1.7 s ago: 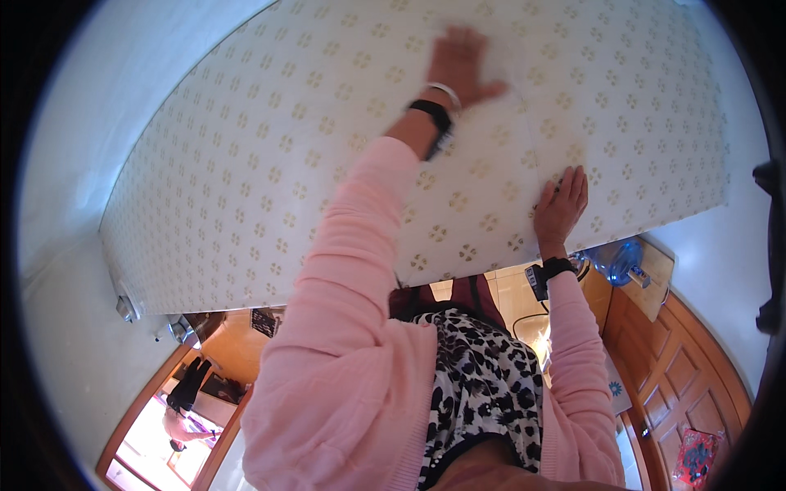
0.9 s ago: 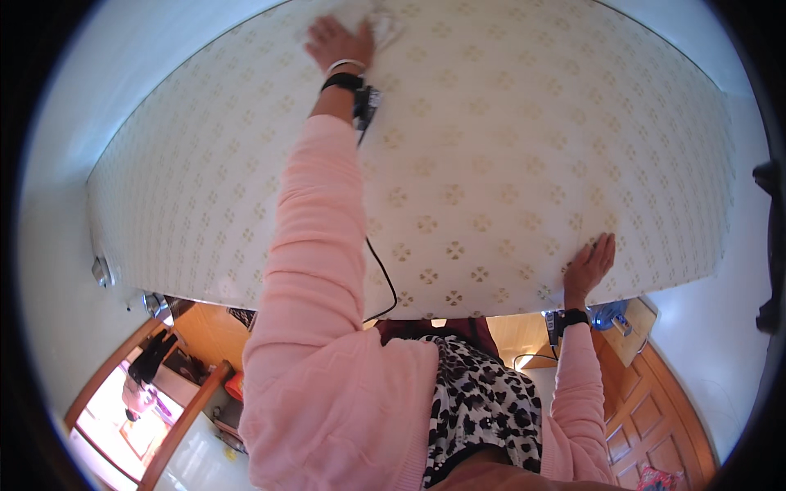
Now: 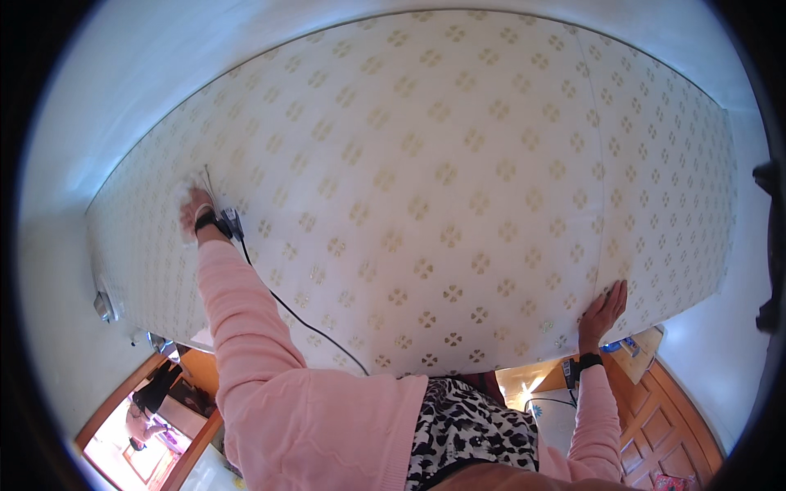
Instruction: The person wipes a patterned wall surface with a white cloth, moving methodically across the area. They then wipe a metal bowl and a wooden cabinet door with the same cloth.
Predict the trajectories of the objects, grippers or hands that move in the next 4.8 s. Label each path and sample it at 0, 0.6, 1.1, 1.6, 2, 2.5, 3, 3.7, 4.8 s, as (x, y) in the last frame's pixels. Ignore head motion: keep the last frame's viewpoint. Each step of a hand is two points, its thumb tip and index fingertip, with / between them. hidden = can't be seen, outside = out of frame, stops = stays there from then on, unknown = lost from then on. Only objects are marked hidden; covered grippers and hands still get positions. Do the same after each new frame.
white cloth: (193, 204) (275, 64) (515, 31) (557, 48) (420, 39) (226, 176) (407, 288) (304, 338) (197, 248)
left hand: (191, 188)/(181, 212) (292, 50)/(259, 53) (534, 43)/(509, 13) (566, 60)/(559, 28) (432, 45)/(417, 14) (237, 173)/(212, 167) (423, 314)/(407, 274) (317, 358)/(305, 332) (213, 246)/(187, 237)
right hand: (604, 296)/(620, 282) (600, 297)/(618, 282) (592, 295)/(613, 281) (596, 298)/(615, 283) (602, 295)/(619, 281) (606, 289)/(622, 274) (591, 267)/(607, 257) (416, 297)/(440, 285) (379, 297)/(401, 288)

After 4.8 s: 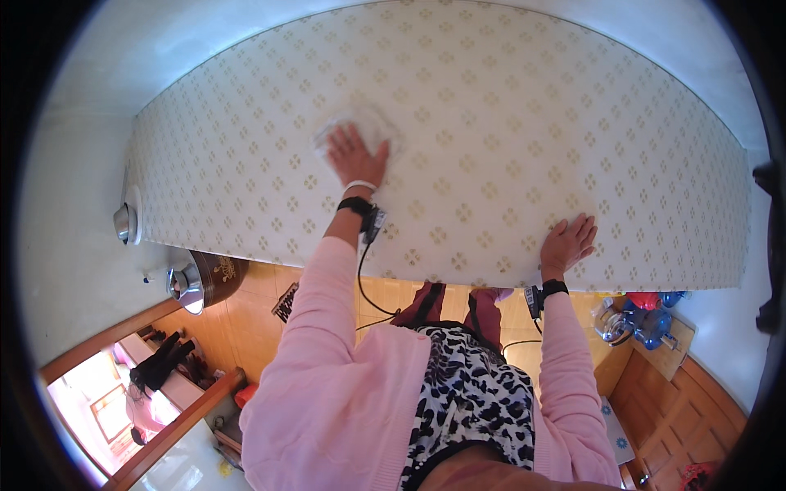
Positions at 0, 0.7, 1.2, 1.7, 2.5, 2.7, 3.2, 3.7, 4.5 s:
white cloth: (357, 140) (469, 129) (272, 170) (265, 129) (499, 105) (493, 73) (452, 24) (351, 28) (217, 129)
left hand: (385, 143)/(348, 125) (477, 141)/(467, 111) (281, 169)/(254, 167) (273, 119)/(246, 126) (514, 130)/(522, 96) (502, 78)/(503, 51) (464, 27)/(457, 5) (359, 29)/(349, 11) (221, 115)/(203, 126)
right hand: (564, 222)/(584, 215) (563, 223)/(584, 214) (569, 219)/(589, 212) (560, 152)/(583, 161) (556, 152)/(582, 162) (558, 155)/(583, 163) (563, 160)/(589, 168) (567, 161)/(592, 169) (570, 162)/(596, 172)

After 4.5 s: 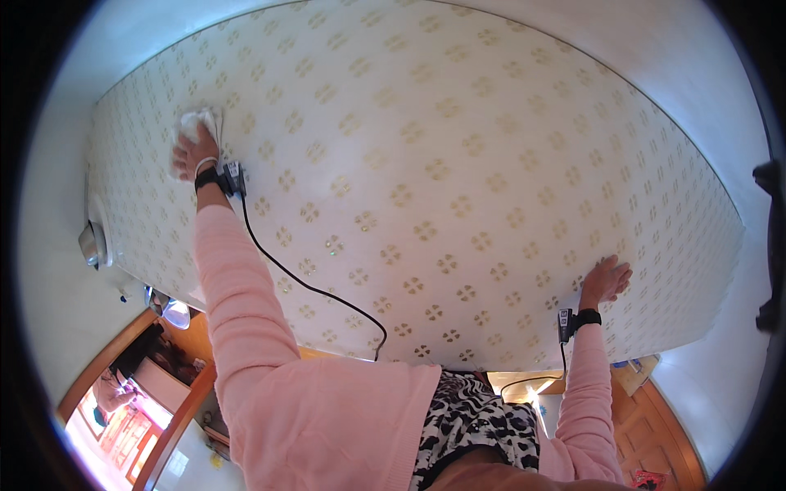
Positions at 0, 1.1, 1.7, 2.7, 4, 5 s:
white cloth: (196, 140) (501, 309) (337, 304) (243, 292) (297, 258) (202, 146)
left hand: (202, 122)/(177, 135) (499, 335)/(523, 293) (364, 306)/(323, 289) (261, 305)/(245, 277) (318, 290)/(305, 242) (228, 146)/(196, 129)
right hand: (612, 255)/(628, 264) (609, 240)/(625, 251) (588, 258)/(607, 250) (455, 250)/(482, 246) (453, 260)/(478, 257) (447, 264)/(477, 259)

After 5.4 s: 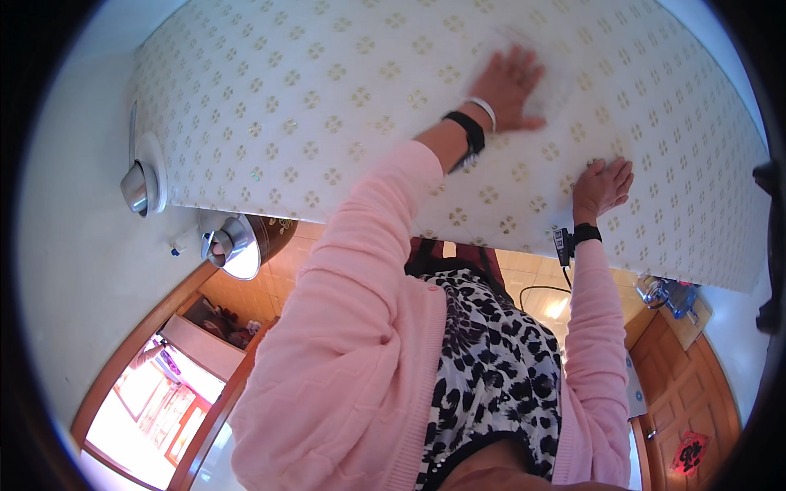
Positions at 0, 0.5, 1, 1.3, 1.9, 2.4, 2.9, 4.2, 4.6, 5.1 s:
white cloth: (526, 76) (488, 172) (447, 179) (450, 171) (315, 164) (315, 164) (328, 144) (186, 159) (193, 181) (230, 178)
left hand: (539, 120)/(537, 66) (487, 217)/(508, 167) (423, 221)/(433, 195) (419, 191)/(425, 180) (284, 184)/(275, 181) (290, 154)/(278, 160) (353, 150)/(332, 131) (195, 147)/(175, 148) (206, 166)/(184, 169) (257, 164)/(226, 160)
right hand: (600, 160)/(622, 158) (601, 160)/(622, 158) (604, 157)/(622, 155) (603, 154)/(620, 153) (603, 152)/(618, 153) (603, 152)/(617, 153) (602, 152)/(620, 152) (427, 90)/(446, 67) (422, 87)/(445, 65) (412, 83)/(432, 61)

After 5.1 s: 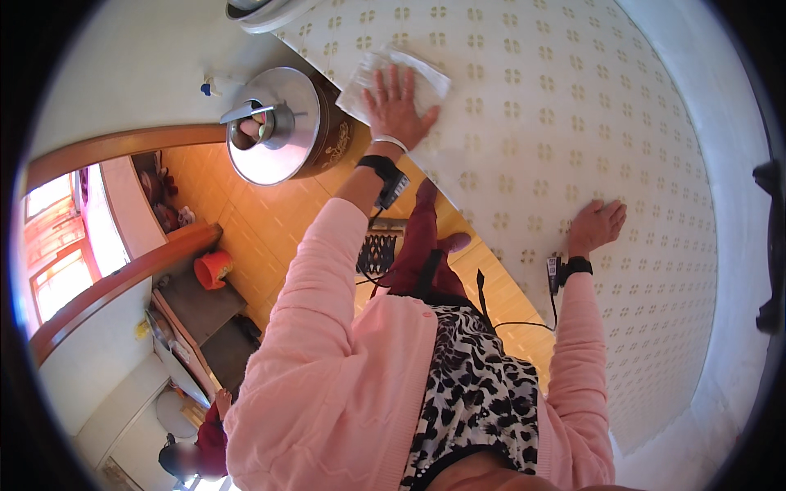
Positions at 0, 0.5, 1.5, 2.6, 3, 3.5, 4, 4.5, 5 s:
white cloth: (393, 91) (513, 208) outside (577, 105) (607, 177) (573, 21) outside outside outside
left hand: (444, 115)/(417, 74) (522, 248)/(532, 202) outside (574, 146)/(599, 112) (597, 208)/(624, 183) (590, 53)/(592, 21) outside outside outside
right hand: (599, 200)/(618, 201) (597, 196)/(616, 196) (618, 230)/(637, 231) (612, 219)/(632, 223) (613, 223)/(632, 225) (613, 234)/(633, 233) unknown

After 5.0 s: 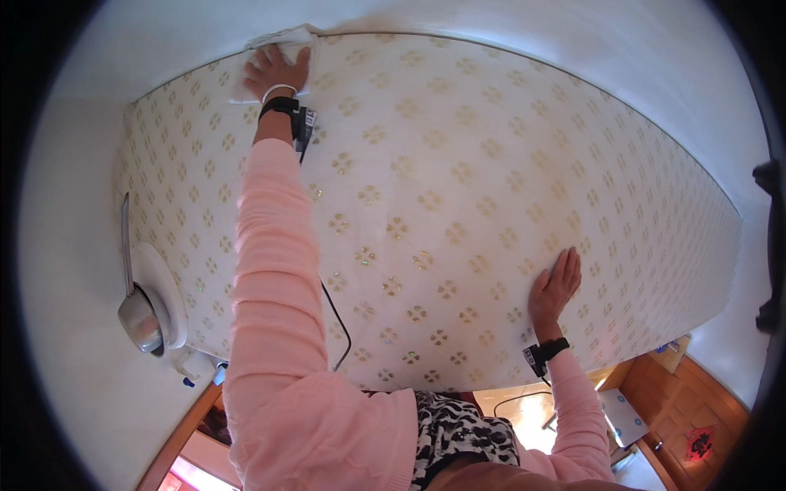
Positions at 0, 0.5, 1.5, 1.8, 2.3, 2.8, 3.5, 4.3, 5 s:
white cloth: (278, 64) (385, 53) (593, 117) (519, 78) (401, 97) (283, 139) (347, 327) (448, 337) (455, 345)
left hand: (307, 51)/(269, 44) (429, 49)/(383, 26) (609, 142)/(603, 102) (545, 102)/(530, 61) unknown
right hand: (547, 272)/(566, 251) (529, 270)/(556, 249) (518, 273)/(547, 250) (527, 271)/(558, 249) (540, 267)/(566, 247) (538, 264)/(564, 245) (525, 244)/(556, 226) (460, 339)/(453, 318) (456, 360)/(443, 353)

